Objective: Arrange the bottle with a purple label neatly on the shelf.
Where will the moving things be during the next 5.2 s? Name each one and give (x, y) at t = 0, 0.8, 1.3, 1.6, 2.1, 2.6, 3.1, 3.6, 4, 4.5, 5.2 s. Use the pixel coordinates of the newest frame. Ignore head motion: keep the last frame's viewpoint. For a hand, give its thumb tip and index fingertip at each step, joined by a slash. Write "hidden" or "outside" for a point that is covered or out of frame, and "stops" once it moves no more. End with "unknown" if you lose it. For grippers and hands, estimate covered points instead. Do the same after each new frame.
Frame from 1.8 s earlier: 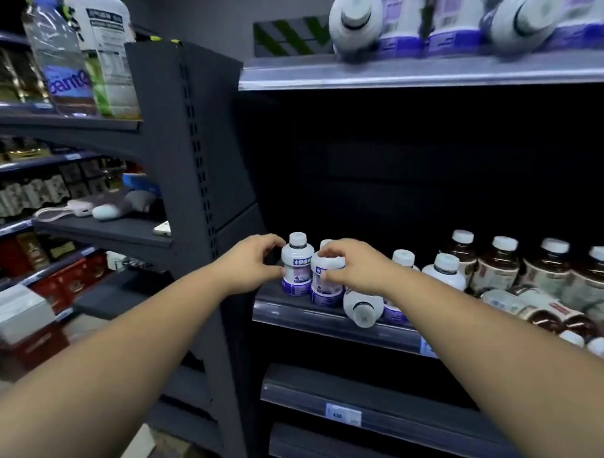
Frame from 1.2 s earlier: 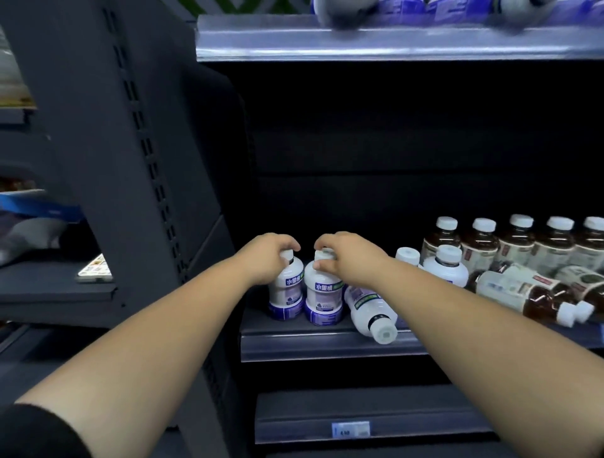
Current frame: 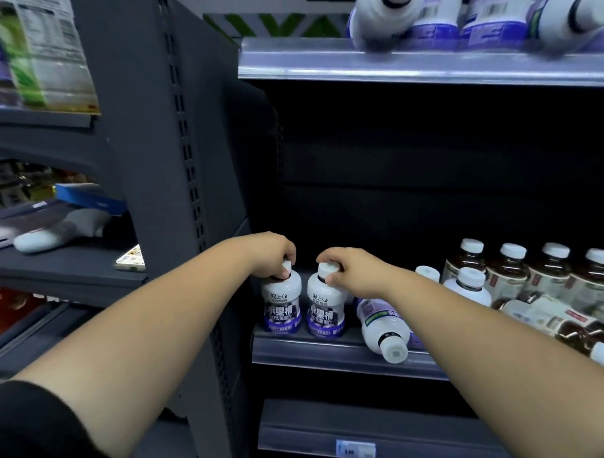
white bottle with purple label: (327, 302) (314, 302) (317, 307) (316, 307) (315, 302) (313, 302) (310, 302) (315, 298) stops
white bottle with purple label: (383, 327) (383, 327) (381, 323) (377, 322) (373, 308) (359, 305) stops
white bottle with purple label: (425, 288) (425, 288) (425, 288) (425, 288) (425, 288) (425, 288) (425, 288) (425, 288) (431, 310) (418, 308) (398, 308)
left hand: (287, 274)/(292, 265) (298, 276)/(307, 252) (331, 296)/(342, 278) (330, 297)/(342, 279) (314, 283)/(327, 265) (315, 274)/(325, 261) (315, 273)/(322, 263) (342, 279)/(347, 257) (362, 282)/(368, 268) stops
right hand: (326, 276)/(317, 259) (320, 287)/(313, 260) (393, 351)/(393, 328) (388, 372)/(392, 339) (382, 297)/(376, 278) (355, 280)/(355, 266) (342, 277)/(350, 270) (371, 281)/(369, 258) (420, 285)/(415, 267) (409, 283)/(401, 265) (393, 281)/(383, 266)

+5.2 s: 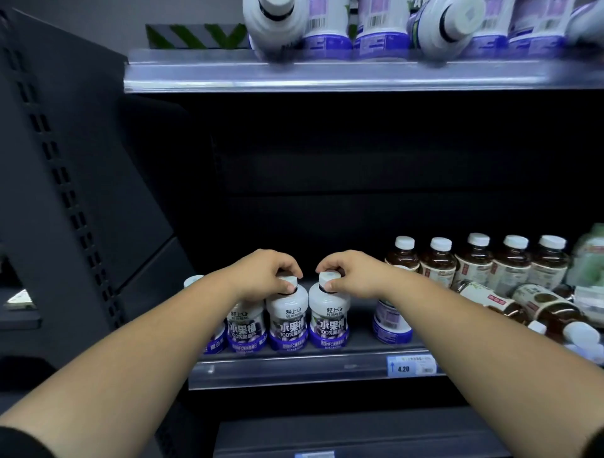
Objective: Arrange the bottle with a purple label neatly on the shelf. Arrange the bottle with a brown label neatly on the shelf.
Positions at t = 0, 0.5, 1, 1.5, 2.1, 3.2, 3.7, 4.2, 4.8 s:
white bottle with purple label: (328, 313) (331, 311) (337, 315) (336, 313) (334, 315) (370, 297) stops
white bottle with purple label: (393, 316) (393, 316) (424, 314) (397, 309) (379, 312) (417, 306) stops
brown tea bottle with white cap: (402, 257) (402, 257) (402, 257) (402, 257) (402, 257) (428, 271) (424, 267) (447, 270) (474, 266)
left hand: (295, 288)/(302, 276) (303, 291)/(314, 269) (340, 286)/(343, 276) (340, 285)/(342, 272) (341, 285)/(344, 273) (426, 254)/(422, 238) (413, 249)/(409, 236) (412, 256)/(419, 243) (420, 257)/(422, 242)
right hand: (324, 285)/(316, 271) (338, 283)/(332, 259) (404, 286)/(377, 272) (383, 289)/(371, 274) (367, 284)/(359, 269) (461, 251)/(448, 234) (432, 252)/(430, 237) (439, 254)/(428, 241) (444, 253)/(430, 234)

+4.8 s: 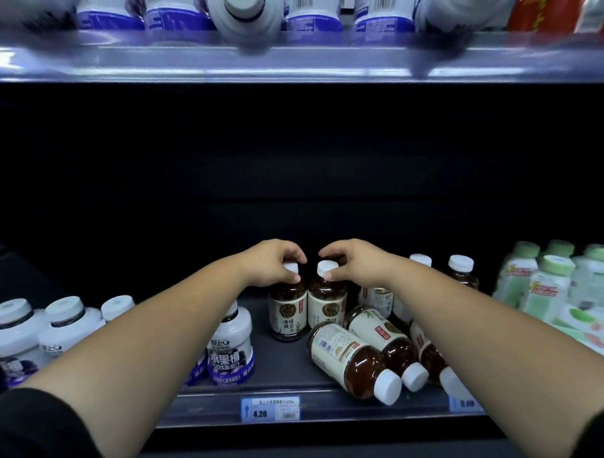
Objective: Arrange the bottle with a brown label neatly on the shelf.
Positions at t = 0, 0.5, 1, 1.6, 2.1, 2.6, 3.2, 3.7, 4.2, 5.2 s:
brown tea bottle with white cap: (288, 304) (295, 304) (295, 304) (295, 304) (295, 304) (295, 304) (295, 304) (295, 304) (281, 280) (292, 284)
brown tea bottle with white cap: (327, 298) (327, 300) (328, 299) (326, 284) (326, 284) (326, 284) (326, 284) (326, 284) (324, 279) (343, 291)
brown tea bottle with white cap: (349, 361) (349, 361) (349, 361) (352, 363) (346, 353) (312, 337) (288, 342) (284, 341) (298, 340) (298, 340)
brown tea bottle with white cap: (384, 344) (384, 344) (384, 344) (393, 351) (388, 340) (376, 331) (337, 339) stops
left hand: (300, 279)/(307, 262) (333, 279)/(343, 261) (336, 291)/(345, 264) (355, 347)/(367, 318) (396, 414)/(407, 370) (336, 337)/(331, 311) (289, 309)/(299, 292) (285, 304)/(304, 292) (294, 273)/(299, 252) (356, 272)/(365, 253)
right hand: (324, 276)/(318, 252) (377, 264)/(368, 254) (367, 274)/(356, 262) (386, 332)/(378, 303) (412, 399)/(407, 341) (393, 332)/(403, 296) (328, 311)/(329, 292) (324, 310)/(322, 291) (315, 271)/(316, 253) (390, 270)/(384, 253)

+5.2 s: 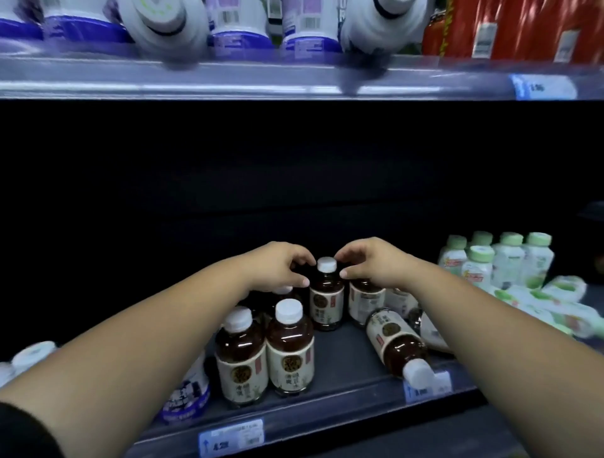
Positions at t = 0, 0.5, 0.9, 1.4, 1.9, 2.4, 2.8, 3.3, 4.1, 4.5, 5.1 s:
brown tea bottle with white cap: (327, 295) (331, 296) (330, 311) (321, 315) (320, 315) (310, 281) stops
brown tea bottle with white cap: (366, 297) (383, 287) (383, 290) (382, 300) (389, 304) (424, 310) stops
brown tea bottle with white cap: (398, 347) (398, 347) (398, 347) (398, 347) (398, 347) (398, 347) (428, 354) (420, 346) (353, 338) (347, 340) (340, 345)
brown tea bottle with white cap: (431, 330) (431, 330) (431, 330) (431, 330) (431, 330) (431, 330) (480, 339) (464, 336) (425, 324) (399, 332) (384, 336)
left hand: (309, 281)/(317, 261) (329, 275)/(335, 254) (334, 287)/(336, 273) (328, 292)/(330, 272) (330, 290)/(330, 271) (371, 298)/(370, 273) (460, 388)/(457, 339) (461, 373)/(463, 346) (367, 310)/(370, 294) (351, 313)/(357, 292) (354, 316)/(358, 294)
right hand: (341, 276)/(334, 259) (358, 272)/(353, 255) (357, 274)/(348, 261) (351, 284)/(344, 266) (355, 285)/(340, 270) (377, 303)/(358, 268) (456, 332)/(433, 300) (488, 358)/(471, 317) (419, 298)/(403, 277) (388, 306)/(378, 285) (375, 306)/(365, 290)

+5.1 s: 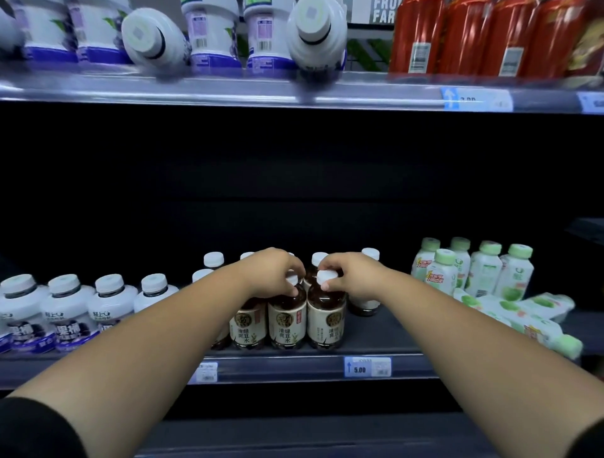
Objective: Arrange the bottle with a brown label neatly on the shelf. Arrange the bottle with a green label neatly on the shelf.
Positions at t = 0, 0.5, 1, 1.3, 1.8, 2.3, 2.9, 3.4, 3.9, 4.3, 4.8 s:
brown tea bottle with white cap: (366, 285) (369, 283) (367, 294) (366, 309) (374, 309) stops
brown tea bottle with white cap: (326, 313) (328, 313) (329, 313) (329, 313) (349, 316) stops
white bottle with green label and cap: (442, 271) (442, 271) (442, 271) (442, 271) (442, 271) (442, 271) (442, 271) (446, 280) (406, 275) stops
white bottle with green label and cap: (426, 259) (426, 259) (426, 259) (426, 259) (426, 259) (426, 259) (426, 259) (461, 272) (421, 273) (422, 281) (424, 278)
left hand: (298, 291)/(309, 274) (339, 285)/(344, 268) (335, 287)/(339, 270) (336, 286)/(339, 270) (363, 294)/(368, 261) (463, 341)/(471, 309) (461, 298)/(457, 273) (442, 266)/(455, 254) (404, 255)/(411, 246) (407, 256)/(407, 246) (410, 259)/(410, 248)
right hand: (321, 285)/(318, 272) (373, 264)/(364, 244) (360, 275)/(356, 264) (363, 289)/(355, 279) (376, 299)/(374, 268) (497, 329)/(493, 307) (489, 298)/(480, 280) (467, 255)/(458, 250) (424, 249)/(413, 234) (419, 256)/(412, 244) (425, 262)/(411, 248)

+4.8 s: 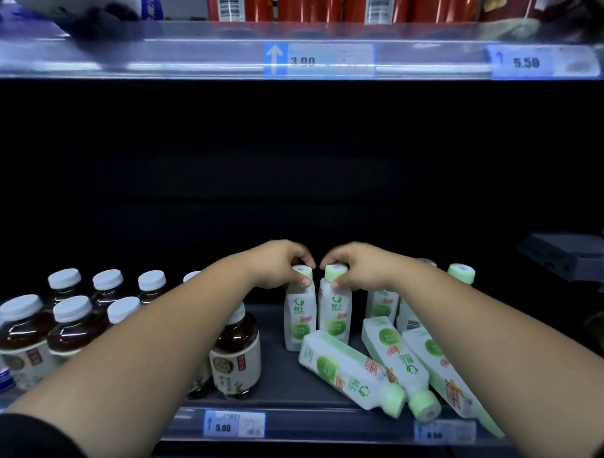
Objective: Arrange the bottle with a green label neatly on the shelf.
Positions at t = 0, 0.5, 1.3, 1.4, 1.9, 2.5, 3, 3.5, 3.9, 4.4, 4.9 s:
white bottle with green label and cap: (300, 309) (299, 312) (305, 304) (305, 304) (305, 304) (305, 304) (305, 304) (305, 304) (300, 287) (289, 295) (291, 298)
white bottle with green label and cap: (335, 305) (333, 309) (337, 300) (337, 300) (337, 300) (337, 300) (337, 300) (337, 300) (334, 287) (325, 296) (326, 299)
white bottle with green label and cap: (347, 372) (347, 372) (345, 368) (344, 366) (341, 361) (304, 343) (295, 352) stops
white bottle with green label and cap: (398, 365) (398, 365) (403, 369) (402, 368) (407, 360) (379, 357) (337, 352) stops
left hand: (309, 282)/(314, 267) (311, 282)/(316, 267) (390, 418)/(397, 378) (394, 422)/(400, 377) (393, 409)/(400, 368) (315, 319)/(317, 284) (304, 326)/(306, 302) (295, 328)/(302, 300) (303, 283)/(311, 258) (294, 296)/(303, 282) (338, 281)/(342, 263)
right hand: (331, 286)/(319, 266) (328, 288)/(317, 264) (420, 405)/(417, 377) (423, 414)/(426, 381) (422, 392)/(438, 361) (375, 329)/(361, 304) (324, 324)/(317, 295) (320, 311)/(316, 297) (332, 274)/(329, 260) (325, 290)/(319, 280) (367, 278)/(364, 258)

